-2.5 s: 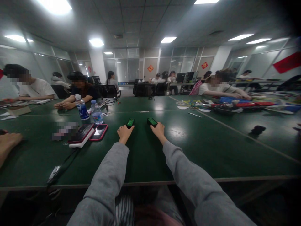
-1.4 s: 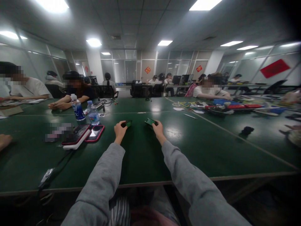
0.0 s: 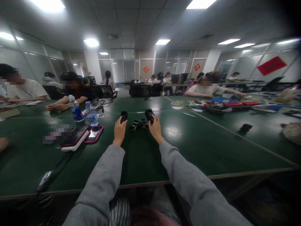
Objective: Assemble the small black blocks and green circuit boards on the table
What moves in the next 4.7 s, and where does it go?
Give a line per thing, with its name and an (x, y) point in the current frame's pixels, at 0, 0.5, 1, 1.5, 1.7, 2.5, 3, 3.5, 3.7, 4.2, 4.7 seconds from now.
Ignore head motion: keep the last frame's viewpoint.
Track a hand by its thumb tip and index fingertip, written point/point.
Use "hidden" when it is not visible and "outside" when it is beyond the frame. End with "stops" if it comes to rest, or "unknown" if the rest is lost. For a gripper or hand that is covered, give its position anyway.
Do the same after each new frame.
black plastic case: (124, 117) (128, 127) (120, 125) (123, 124) (123, 124) (123, 123) (123, 123) (126, 125) stops
black plastic case: (150, 116) (151, 123) (153, 123) (153, 123) (153, 123) (153, 123) (153, 123) (152, 123) (151, 123) (148, 123) (148, 122)
left hand: (125, 124)/(128, 121) (129, 127)/(131, 123) (134, 128)/(133, 123) (128, 127)/(124, 124) (128, 127)/(124, 124) (132, 129)/(133, 125) (132, 129)/(134, 125) (128, 125)/(129, 121) (125, 125)/(123, 120) (124, 122)/(119, 116) (126, 124)/(126, 121)
right hand: (150, 121)/(153, 115) (150, 123)/(152, 118) (144, 127)/(145, 124) (144, 127)/(145, 124) (144, 126)/(145, 124) (147, 124)/(146, 120) (142, 129)/(141, 124) (148, 123)/(148, 118) (152, 126)/(155, 121) (150, 122)/(153, 114) (152, 122)/(152, 118)

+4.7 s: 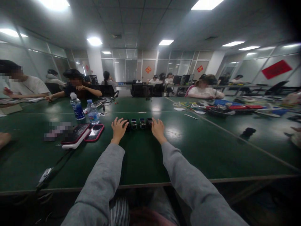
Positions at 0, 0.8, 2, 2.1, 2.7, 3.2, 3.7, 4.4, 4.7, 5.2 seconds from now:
black plastic case: (150, 122) (149, 124) (149, 123) (150, 124) (150, 124) (179, 127) (193, 135) (220, 150) stops
left hand: (127, 123)/(127, 121) (124, 122)/(118, 115) (128, 125)/(128, 123) (128, 125)/(128, 123) (127, 125)/(128, 123) (125, 124)/(126, 122) (121, 130)/(122, 128) stops
right hand: (153, 123)/(153, 119) (155, 120)/(160, 113) (152, 123)/(152, 119) (154, 122)/(153, 119) (155, 122)/(154, 123) (179, 130)/(183, 124) unknown

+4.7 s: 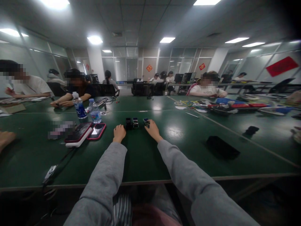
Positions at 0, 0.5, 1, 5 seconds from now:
right hand: (146, 127)/(147, 121) (147, 123)/(150, 121) (151, 121)/(150, 123) unknown

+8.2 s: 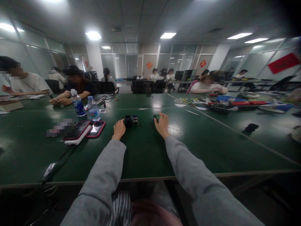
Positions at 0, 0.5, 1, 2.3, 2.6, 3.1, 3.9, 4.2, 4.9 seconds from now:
green circuit board: (135, 121) (137, 121) (141, 120) stops
right hand: (155, 119)/(159, 112) (138, 128)/(136, 121) (142, 126)/(140, 122) (142, 125)/(142, 120) (141, 126)/(142, 121) (140, 124)/(141, 120) stops

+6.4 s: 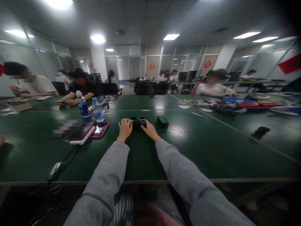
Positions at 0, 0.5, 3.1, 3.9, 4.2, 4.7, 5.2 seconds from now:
black plastic case: (134, 122) (134, 122) (134, 125) (143, 127) (149, 130) (144, 125) (141, 127)
green circuit board: (142, 122) (144, 122) (245, 154) stops
left hand: (131, 124)/(134, 122) (133, 123)/(133, 120) (133, 124)/(132, 120) (132, 121)/(134, 120) (135, 121)/(136, 121) (140, 125)/(140, 122) (138, 122)/(137, 119)
right hand: (142, 127)/(144, 120) (144, 126)/(146, 121) (229, 137)/(242, 126) (144, 131)/(146, 125) (151, 130)/(150, 129) (149, 124)/(144, 128) (145, 129)/(144, 128)

